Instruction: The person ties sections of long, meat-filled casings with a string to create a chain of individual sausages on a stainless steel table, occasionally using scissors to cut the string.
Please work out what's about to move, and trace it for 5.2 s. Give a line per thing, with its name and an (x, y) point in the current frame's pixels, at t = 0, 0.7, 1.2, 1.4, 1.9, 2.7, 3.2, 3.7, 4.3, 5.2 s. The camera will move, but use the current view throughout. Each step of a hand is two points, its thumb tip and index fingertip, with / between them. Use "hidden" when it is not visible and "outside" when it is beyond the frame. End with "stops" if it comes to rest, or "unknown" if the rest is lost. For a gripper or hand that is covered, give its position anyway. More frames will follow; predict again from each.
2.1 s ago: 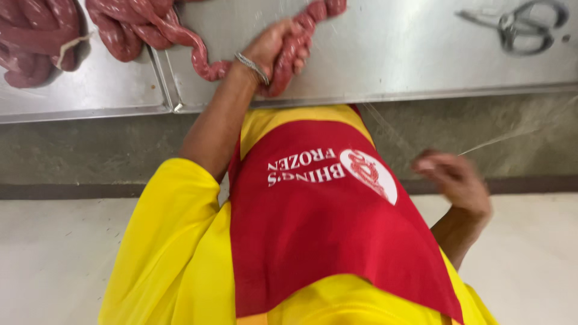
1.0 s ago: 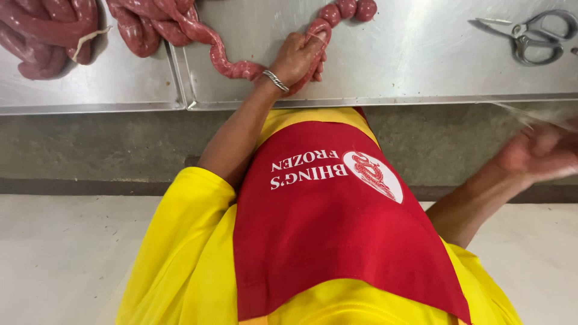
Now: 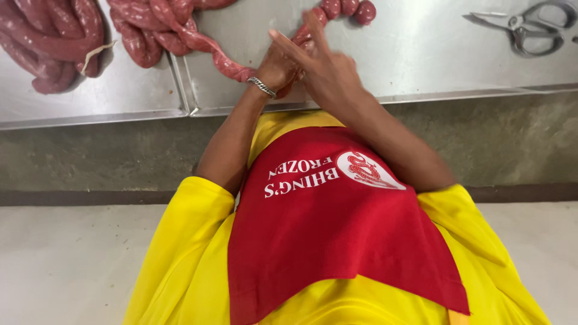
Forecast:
long meat-filled sausage casing: (226, 66) (207, 67) (234, 63) (236, 55) (226, 46) (225, 55) (234, 60) (231, 50) (221, 59) (225, 56)
chain of tied sausage links: (343, 6) (318, 7) (316, 16) (342, 11) (316, 19) (323, 16) (319, 40) (336, 11) outside (316, 4)
thin white string: (433, 96) (439, 137) (439, 114) (440, 101) (393, 152) (420, 135) (438, 131) (463, 125) (433, 95) (389, 108)
left hand: (311, 45)/(308, 58) (291, 35)/(301, 51) (307, 61)/(298, 64) (304, 55)/(302, 70) (296, 48)/(303, 59) (311, 55)/(313, 70) (311, 58)/(315, 68) (310, 51)/(311, 56) (308, 50)/(316, 61) (305, 35)/(314, 39)
right hand: (310, 76)/(304, 51) (405, 139)/(408, 146) unknown

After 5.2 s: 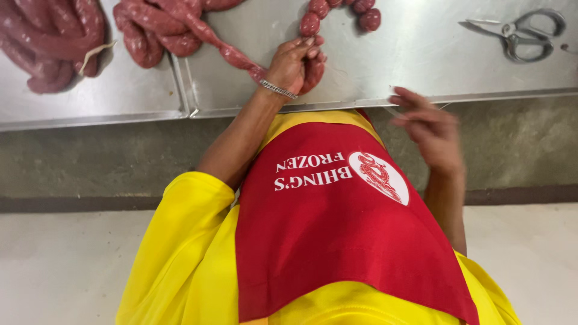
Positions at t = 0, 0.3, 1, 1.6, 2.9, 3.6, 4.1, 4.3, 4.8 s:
long meat-filled sausage casing: (230, 55) (233, 61) (239, 56) (241, 47) (224, 63) (264, 52) (281, 70) (289, 72) (291, 77)
chain of tied sausage links: (323, 6) (323, 13) (336, 17) (315, 15) outside hidden hidden hidden hidden
thin white string: (396, 110) (393, 151) (496, 76) (390, 110) (514, 89) stops
left hand: (311, 37)/(320, 41) (311, 41)/(315, 50) (318, 69)/(322, 72) (314, 33)/(320, 42) (310, 76)/(293, 72) (243, 45)/(220, 4) (278, 97)/(261, 68) (289, 93)/(270, 73) (291, 81)/(287, 77)
right hand: (406, 125)/(404, 114) (402, 168)/(396, 161) (363, 26)/(365, 10) (416, 118)/(408, 111) (331, 7)/outside (337, 80)/(339, 44) (420, 41)/(416, 35) (312, 87)/(318, 37) (285, 75)/(286, 46)

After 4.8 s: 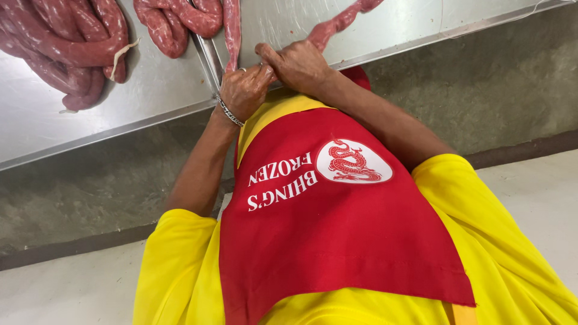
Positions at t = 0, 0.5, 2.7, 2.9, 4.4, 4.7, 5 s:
long meat-filled sausage casing: (271, 72) (269, 69) (171, 87) (167, 90) (163, 92) stops
thin white string: (515, 16) hidden hidden hidden hidden (397, 42) (436, 104)
left hand: (271, 76)/(266, 74) (259, 77)/(252, 76) outside/(278, 17) outside/(276, 10) (256, 1)/(267, 26) (262, 2)/(272, 29) (255, 14)/(266, 29)
right hand: (266, 72)/(258, 43) (288, 49)/(290, 27) outside (291, 38)/(263, 13) (279, 10)/outside (402, 68)/(404, 58) (416, 130)/(407, 121)

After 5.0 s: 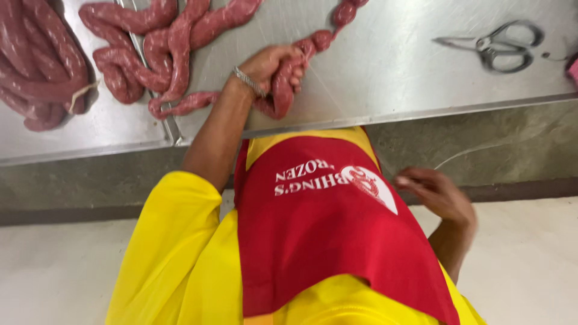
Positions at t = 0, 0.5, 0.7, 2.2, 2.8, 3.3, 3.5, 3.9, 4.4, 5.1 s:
chain of tied sausage links: (344, 14) (337, 16) (322, 32) (303, 21) (323, 23) (325, 20) (328, 19) (324, 18) (321, 23) (316, 9)
thin white string: (444, 162) hidden hidden hidden (438, 118) (402, 109) (385, 105) (342, 95) (406, 143) (354, 107)
left hand: (294, 52)/(300, 66) (294, 62)/(301, 61) (295, 57)/(299, 70) (282, 53)/(286, 66) (279, 55)/(286, 68) (270, 71)/(275, 50) (280, 63)/(283, 66) (277, 55)/(281, 78) (263, 53)/(273, 64) (273, 64)/(278, 77)
right hand: (418, 179)/(410, 169) (485, 37)/(495, 21) unknown

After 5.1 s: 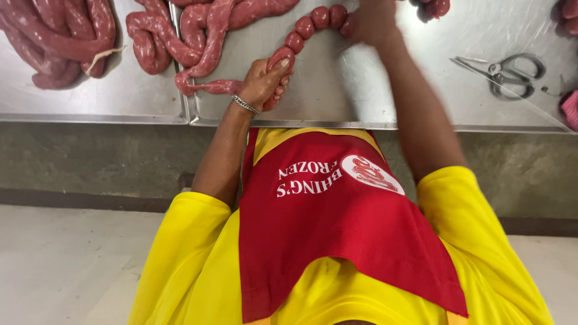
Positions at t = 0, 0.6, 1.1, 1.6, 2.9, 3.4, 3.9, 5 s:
long meat-filled sausage casing: (208, 87) (202, 93) (204, 93) (211, 86) (208, 88) (216, 79) (213, 82) (220, 90)
chain of tied sausage links: (337, 16) (337, 17) (334, 28) (344, 24) (329, 17) (332, 19) (305, 19) (332, 22)
thin white string: (357, 117) (315, 76) (398, 156) hidden (314, 77) (449, 108) (475, 138) (333, 103)
left hand: (287, 62)/(289, 75) (284, 62)/(290, 73) (268, 48)/(269, 65) (287, 69)/(291, 85) (282, 74)/(286, 88) (285, 64)/(298, 85) (306, 62)/(311, 64) (288, 71)/(295, 73)

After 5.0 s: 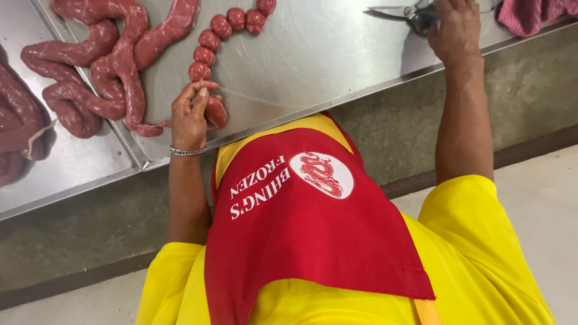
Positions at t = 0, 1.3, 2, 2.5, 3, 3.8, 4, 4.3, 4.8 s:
long meat-filled sausage casing: (143, 129) (146, 122) (141, 121) (144, 120) (144, 115) (154, 99) (157, 100) (151, 101) (121, 129)
chain of tied sausage links: (226, 24) (208, 59) (202, 57) (223, 17) outside outside stops
thin white string: (262, 101) (251, 118) (259, 116) (258, 122) (268, 97) (269, 91) (250, 112) (279, 91) (238, 101)
metal scissors with dark handles: (414, 14) (249, 100) (301, 73) (336, 49) stops
left hand: (204, 87)/(212, 86) (213, 106)/(223, 98) (220, 102)/(228, 103) (229, 102)/(236, 100) (226, 98)/(235, 99) (228, 94)/(237, 93) (229, 89)/(238, 92) (222, 90)/(231, 89) (184, 105)/(193, 103)
right hand: (439, 25)/(439, 3) (275, 125)/(283, 101) (317, 88)/(323, 70) (270, 26)/(252, 9) outside (289, 96)/(274, 53) (258, 119)/(244, 92) (356, 64)/(349, 59) (298, 84)/(293, 86)

